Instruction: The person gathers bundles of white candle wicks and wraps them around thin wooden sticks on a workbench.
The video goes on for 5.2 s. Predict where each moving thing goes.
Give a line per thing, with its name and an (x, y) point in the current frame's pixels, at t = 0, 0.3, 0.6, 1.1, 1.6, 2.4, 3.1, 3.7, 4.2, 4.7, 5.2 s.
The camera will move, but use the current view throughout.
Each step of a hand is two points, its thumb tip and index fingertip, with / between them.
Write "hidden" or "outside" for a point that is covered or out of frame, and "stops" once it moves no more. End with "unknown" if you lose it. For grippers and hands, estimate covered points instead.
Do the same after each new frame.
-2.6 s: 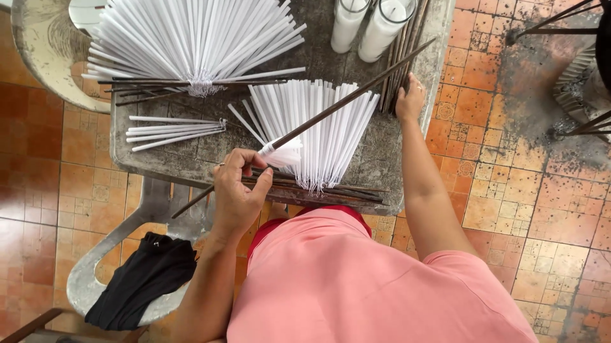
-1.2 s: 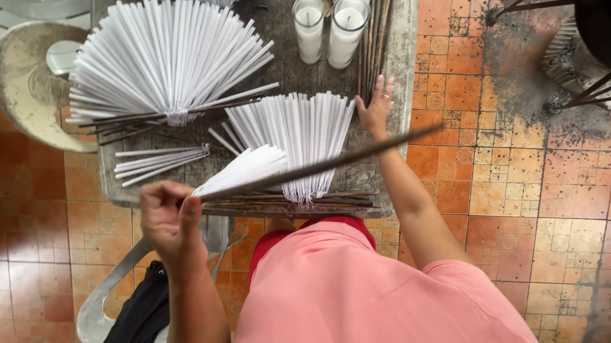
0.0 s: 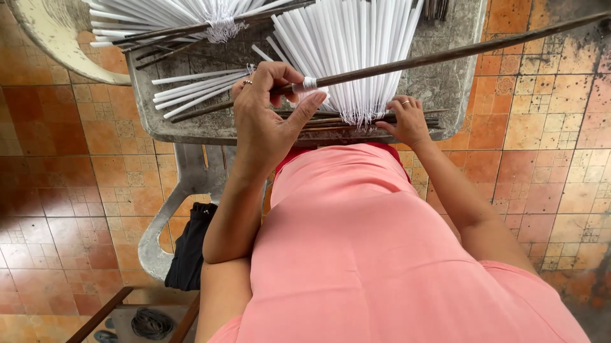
wooden stick with bunch of white candles: (348, 77) (358, 78) (358, 77) (322, 120) (321, 67) (315, 98) (285, 161) (290, 162) (277, 169) (245, 176) (231, 168)
reddish wooden stick for white candles: hidden (360, 121) (348, 120) outside outside outside outside outside outside outside (44, 187)
left hand: (323, 96)/(298, 85) (331, 92)/(310, 85) (331, 90)/(313, 86) (290, 126)/(279, 107) (284, 86)/(265, 82) (290, 111)/(278, 106) (272, 170)/(262, 160) (270, 170)/(260, 163) (262, 178)/(253, 167) (226, 188)/(218, 180) (217, 180)/(207, 170)
right hand: (377, 124)/(389, 108) (372, 128)/(379, 120) (377, 125)/(384, 120) outside outside outside (163, 35)/(151, 25) (177, 28)/(169, 16) (172, 49)/(162, 39) (67, 53)/(41, 46) (238, 88)/(231, 84)

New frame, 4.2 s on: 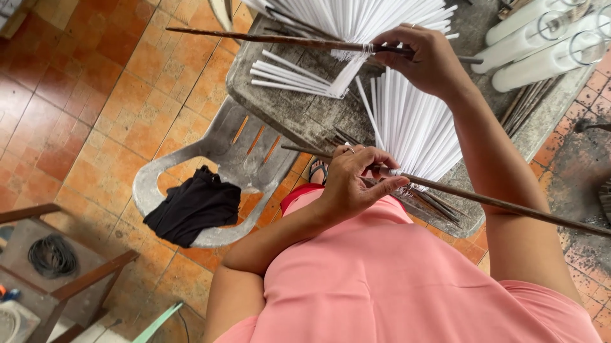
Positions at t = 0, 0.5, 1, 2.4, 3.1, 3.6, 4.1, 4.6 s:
wooden stick with bunch of white candles: (420, 181) (391, 172) (380, 160) (376, 140) (485, 138) (535, 153) (570, 138) (503, 120)
reddish wooden stick for white candles: (334, 45) outside (316, 104) (323, 129) (312, 126) stops
dark wooden stick for white candles: hidden hidden hidden hidden (408, 189) (425, 181) (574, 77) outside
left hand: (405, 181)/(392, 169) (368, 172)/(358, 163) (362, 162)/(352, 151) (358, 145)/(354, 137) (465, 139)/(467, 127) (514, 151)/(520, 142) (538, 135)/(533, 119) (463, 114)/(446, 106)
right hand: (376, 56)/(374, 46) (297, 9)/outside (340, 106)/(337, 100) (331, 100)/(332, 85) (415, 196)/(421, 193) (436, 197)/(439, 194) (592, 105)/(595, 106) outside

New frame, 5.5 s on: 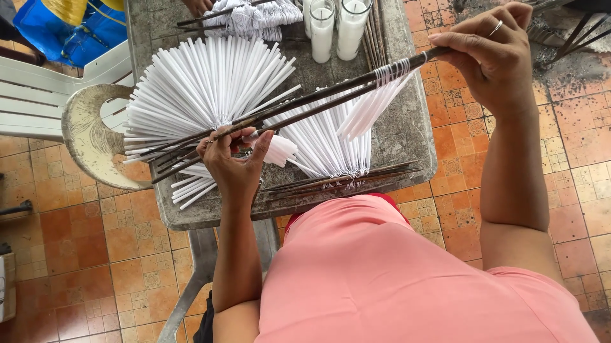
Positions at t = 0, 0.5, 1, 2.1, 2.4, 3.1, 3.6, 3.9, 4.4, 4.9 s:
wooden stick with bunch of white candles: (291, 121) (342, 107) (354, 102) (338, 92) (328, 102) (259, 178) (182, 238) (183, 229) (223, 204) (215, 203)
reddish wooden stick for white candles: (254, 195) (254, 195) (254, 195) (254, 195) (254, 195) (265, 180) (232, 177) (166, 136) (231, 124) (242, 122)
dark wooden stick for white candles: (368, 78) (317, 115) (399, 96) (394, 32) (393, 34) hidden hidden hidden hidden hidden
left hand: (269, 134)/(250, 135) (327, 147)/(322, 147) (351, 139)/(342, 142) (351, 101)/(348, 108) (343, 110)/(338, 120) (240, 219)/(239, 227) (149, 315)/(152, 324) (151, 311)/(139, 308) (182, 251)/(180, 253) (177, 250)/(175, 254)
right hand: (433, 50)/(433, 37) (359, 109)/(356, 106) (443, 86)/(446, 81) (394, 53)/(400, 40) (395, 53)/(402, 39) (272, 163)/(263, 158) (228, 183)/(229, 176) (166, 151)/(158, 149) (237, 110)/(229, 106) (237, 122)/(225, 114)

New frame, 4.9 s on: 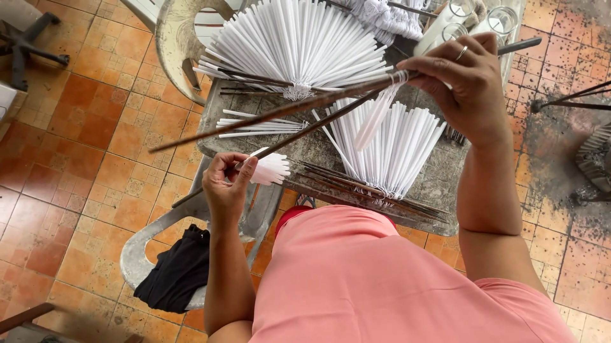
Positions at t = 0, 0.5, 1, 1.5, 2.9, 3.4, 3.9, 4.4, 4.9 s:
wooden stick with bunch of white candles: (282, 145) (310, 131) (361, 113) outside (301, 81) stops
reddish wooden stick for white candles: (358, 88) (322, 98) (432, 156) (432, 119) (478, 155) (469, 92) (516, 75) (501, 69) (497, 75)
white candle in tall glass: (444, 38) (444, 38) (444, 38) (444, 38) (444, 38) (444, 38) (411, 27) (411, 39) (426, 51)
left hand: (254, 161)/(247, 164) (291, 162)/(286, 161) (320, 112)/(316, 107) outside (392, 138)/(395, 122) (421, 72)/(404, 48) (419, 27)/(383, 48) (427, 45)/(401, 43) (446, 64)/(427, 50)
right hand: (407, 75)/(402, 63) (372, 119)/(359, 110) (446, 177)/(446, 165) (443, 167)/(451, 156) (504, 174)/(506, 166) (488, 124)/(489, 117) (503, 100)/(506, 98) (483, 87)/(490, 85) (486, 104)/(496, 98)

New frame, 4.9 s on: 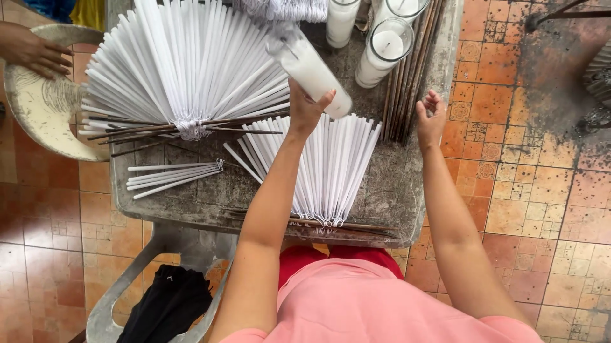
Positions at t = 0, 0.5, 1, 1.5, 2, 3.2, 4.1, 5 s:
wooden stick with bunch of white candles: hidden hidden (313, 231) (313, 234) (302, 230) (245, 261) (213, 290) outside
white candle in tall glass: (310, 71) (336, 55) (329, 73) stops
left hand: (333, 92)/(307, 74) (347, 77)/(322, 58) (309, 202)/(303, 197) (285, 230)/(276, 222) (273, 232)/(274, 221) (231, 273)/(219, 266) (217, 292)/(217, 277) outside
right hand: (418, 102)/(430, 91) (403, 131)/(416, 116) (348, 225)/(356, 215) (335, 238)/(344, 227) (339, 242)/(338, 237) (288, 241)/(287, 240) (318, 243)/(332, 232) (308, 238)/(312, 234)

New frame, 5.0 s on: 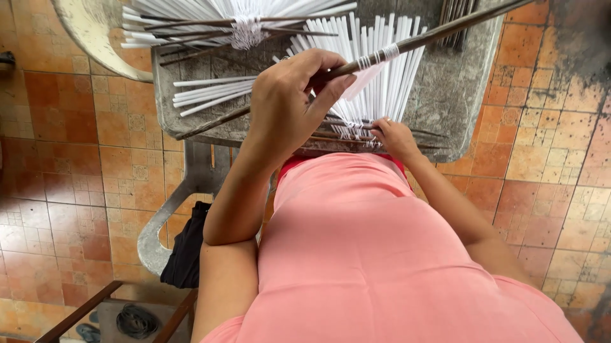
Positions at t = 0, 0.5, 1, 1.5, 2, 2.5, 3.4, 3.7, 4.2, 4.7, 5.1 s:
wooden stick with bunch of white candles: (358, 65) (343, 107) (334, 74) (329, 50) (346, 41) (401, 45) (437, 43) (447, 17) (434, 5) (423, 32) (373, 57)
dark wooden stick for white candles: (368, 127) outside outside outside (449, 5) (378, 19) (556, 10) outside outside hidden hidden
dark wooden stick for white candles: hidden (368, 116) (368, 116) (368, 116) (368, 116) (368, 116) (368, 116) (368, 116) (368, 116) (363, 116) (373, 87)
left hand: (349, 76)/(342, 76) (282, 111)/(293, 90) (294, 91)/(288, 87) (293, 67)/(284, 64) (310, 53)/(303, 46) (372, 78)/(373, 58) (400, 68)/(390, 62) (405, 49)/(394, 48) (393, 37)/(384, 34) (378, 61)/(365, 57) (323, 81)/(311, 73)
right hand: (372, 131)/(375, 128) outside outside outside outside (434, 42)/(434, 30) (530, 42)/(534, 33) outside outside (394, 131)/(401, 121) (414, 105)/(416, 99)

